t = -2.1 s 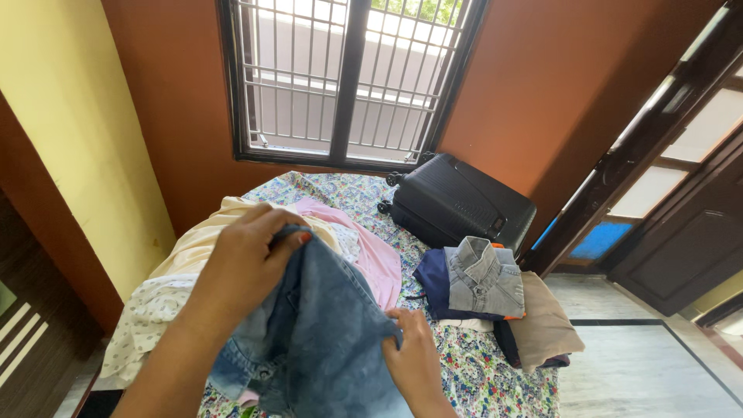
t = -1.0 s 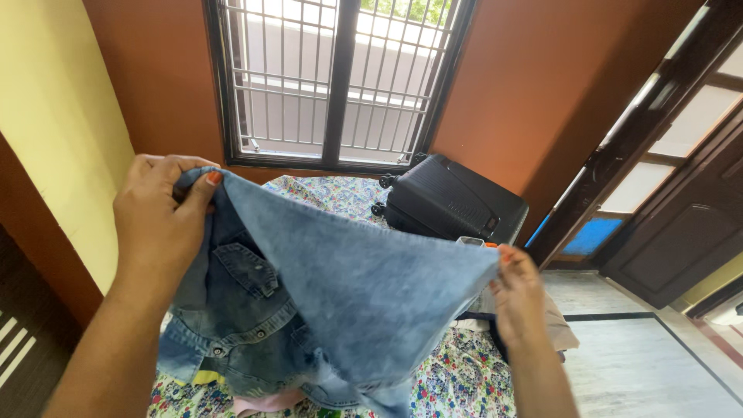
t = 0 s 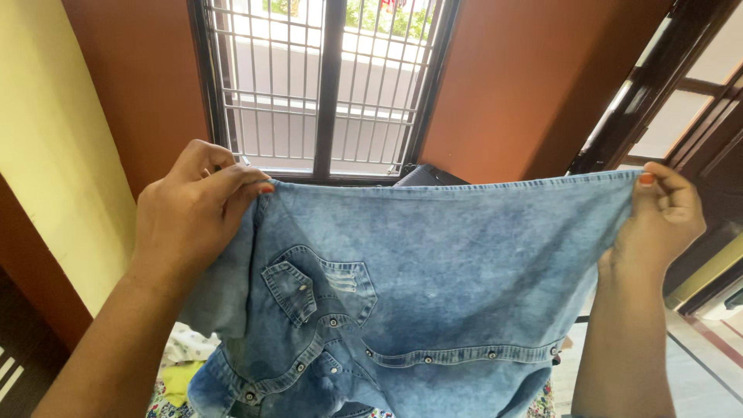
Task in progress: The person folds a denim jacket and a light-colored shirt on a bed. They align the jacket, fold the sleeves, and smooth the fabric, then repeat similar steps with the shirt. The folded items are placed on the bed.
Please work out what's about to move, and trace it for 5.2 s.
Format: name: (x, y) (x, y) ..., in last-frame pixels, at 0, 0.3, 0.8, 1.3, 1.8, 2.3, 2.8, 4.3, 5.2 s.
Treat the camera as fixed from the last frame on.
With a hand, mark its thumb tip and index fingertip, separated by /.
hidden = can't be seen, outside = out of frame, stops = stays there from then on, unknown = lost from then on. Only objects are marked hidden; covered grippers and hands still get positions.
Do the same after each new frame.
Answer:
blue denim jacket: (401, 296) (376, 291) (291, 329) (330, 338) (355, 339) (444, 350) (420, 367) (463, 383) (463, 383)
cream button-up shirt: (244, 286) (244, 286) (244, 286) (244, 286) (244, 286) (244, 286) (244, 286) (273, 237) (362, 296)
left hand: (268, 186)/(259, 179) (231, 176)/(229, 174) (187, 181)/(191, 179) (249, 200)/(253, 196) (423, 333)/(424, 326) (408, 366)/(403, 363) (363, 369)/(361, 364) (233, 294)/(278, 307) (386, 299)/(391, 297)
right hand: (644, 173)/(648, 169) (583, 202)/(587, 193) (450, 381)/(433, 369) (425, 325)/(429, 311) (407, 333)/(399, 320) (472, 322)/(472, 310) (343, 384)/(342, 359) (464, 179)/(469, 173) (366, 343)/(367, 323)

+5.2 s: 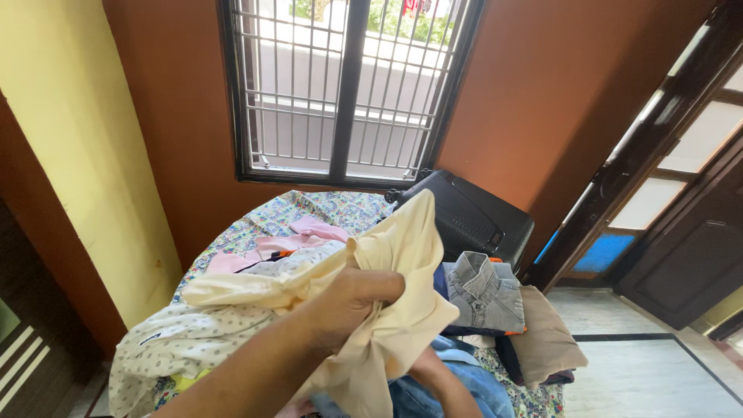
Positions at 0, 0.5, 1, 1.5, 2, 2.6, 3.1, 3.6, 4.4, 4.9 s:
cream button-up shirt: (377, 302) (346, 300) (407, 337) (404, 372) (383, 348) (382, 334) (381, 346) (373, 363) (378, 374) (373, 366)
left hand: (403, 308)/(409, 307) (320, 210)/(346, 197) (358, 289)/(342, 299) (437, 331)/(409, 317) (378, 251)/(392, 259) (305, 207)/(324, 214) (358, 244)/(371, 249) (379, 271)/(382, 283) (409, 325)/(387, 275) (385, 286)/(355, 240)
right hand: (378, 349)/(380, 329) (418, 323)/(408, 318) (539, 246)/(551, 221) (427, 257)/(443, 225) (407, 305)/(424, 273) (456, 298)/(442, 293) (433, 292)/(426, 284) (411, 298)/(420, 290) (418, 301)/(430, 277) (407, 315)/(403, 314)

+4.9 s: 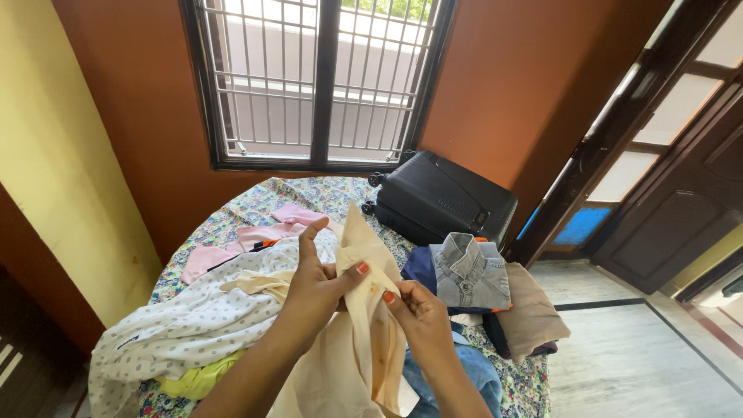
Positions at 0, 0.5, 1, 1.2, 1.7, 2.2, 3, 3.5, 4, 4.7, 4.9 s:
cream button-up shirt: (352, 348) (354, 353) (355, 354) (354, 356) (355, 365) (356, 366) (353, 369) (349, 370) (349, 377) stops
left hand: (361, 268)/(329, 223) (367, 270)/(368, 268) (375, 295)/(364, 253) (368, 293)/(344, 246) (373, 291)/(364, 295) (371, 294)/(369, 296) (369, 298)/(363, 292) (369, 301)/(370, 294) (371, 306)/(368, 305) (365, 299)/(369, 314) (365, 300)/(371, 313)
right hand: (385, 295)/(382, 295) (400, 279)/(390, 279) (393, 286)/(386, 281) (378, 301)/(384, 282) (391, 299)/(385, 287) (401, 290)/(392, 284) (384, 297)/(380, 287) (392, 300)/(382, 292) (376, 311)/(379, 296) stops

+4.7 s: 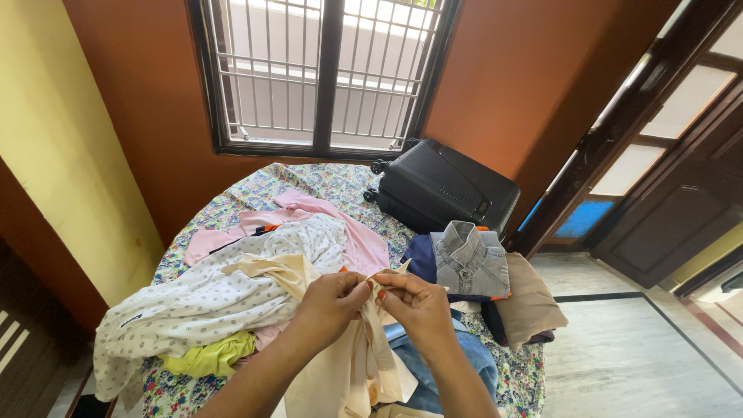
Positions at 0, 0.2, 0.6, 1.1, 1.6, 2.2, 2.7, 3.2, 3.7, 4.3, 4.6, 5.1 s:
left hand: (367, 284)/(370, 299) (366, 285)/(372, 297) (371, 282)/(382, 294) (376, 288)/(378, 288) (371, 283)/(378, 285) (369, 281)/(374, 286) (370, 281)/(376, 288) (367, 283)/(376, 291) (373, 285)/(377, 295) (364, 281)/(368, 286) (366, 280)/(372, 288) (366, 273)/(367, 282)
right hand: (381, 295)/(377, 279) (383, 296)/(377, 278) (387, 292)/(383, 273) (380, 295)/(383, 272) (382, 296)/(384, 285) (388, 290)/(383, 275) (387, 290)/(382, 274) (389, 297)/(380, 282) (380, 300)/(375, 281) (377, 294)/(379, 278) (381, 296)/(379, 282) (379, 280)/(375, 271)

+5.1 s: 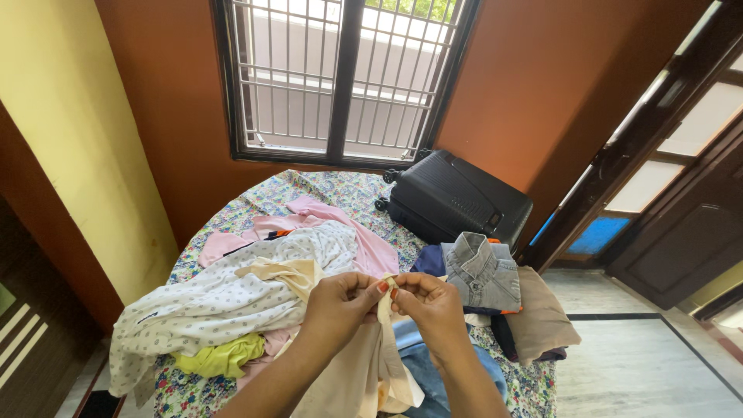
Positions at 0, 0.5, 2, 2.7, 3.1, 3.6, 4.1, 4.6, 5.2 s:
cream button-up shirt: (358, 366) (353, 368) (352, 367) (354, 370) (353, 366) (354, 357) (349, 354) (360, 360) (363, 361)
left hand: (383, 284)/(384, 293) (377, 282)/(384, 297) (376, 301)/(373, 298) (380, 312)/(377, 317) (380, 292)/(384, 303) (358, 269)/(364, 277) (359, 279)/(362, 272) (374, 343)/(357, 314) (357, 325)/(338, 316)
right hand: (396, 292)/(391, 282) (392, 295)/(385, 287) (391, 294)/(387, 285) (396, 299)/(387, 295) (400, 290)/(385, 288) (382, 301)/(383, 287) (389, 294)/(380, 287) (402, 281)/(394, 278) (432, 286)/(430, 280)

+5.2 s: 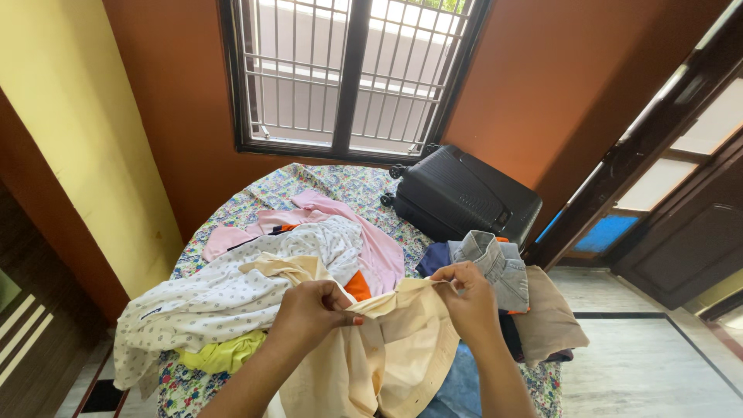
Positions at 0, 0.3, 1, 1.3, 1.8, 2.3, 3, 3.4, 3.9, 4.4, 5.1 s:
cream button-up shirt: (366, 358) (363, 355) (345, 356) (345, 357) (345, 358) (349, 349) (349, 344) (343, 344) (350, 345) (356, 349) (349, 349)
left hand: (361, 321)/(342, 311) (356, 295)/(343, 302) (340, 280)/(326, 269) (338, 279)/(328, 271) (343, 290)/(344, 277) (367, 319)/(345, 289) (341, 276)/(360, 286) (323, 265)/(347, 275) (341, 274)/(349, 278) (341, 268)/(354, 276) (342, 276)/(365, 287)
right hand: (437, 283)/(435, 277) (431, 280)/(434, 276) (378, 323)/(387, 320) (370, 337)/(384, 305) (381, 324)/(383, 298) (416, 268)/(410, 254) (389, 260)/(389, 234) (366, 310)/(377, 290) (397, 283)/(389, 284) (396, 279)/(382, 290) (373, 306)/(375, 265)

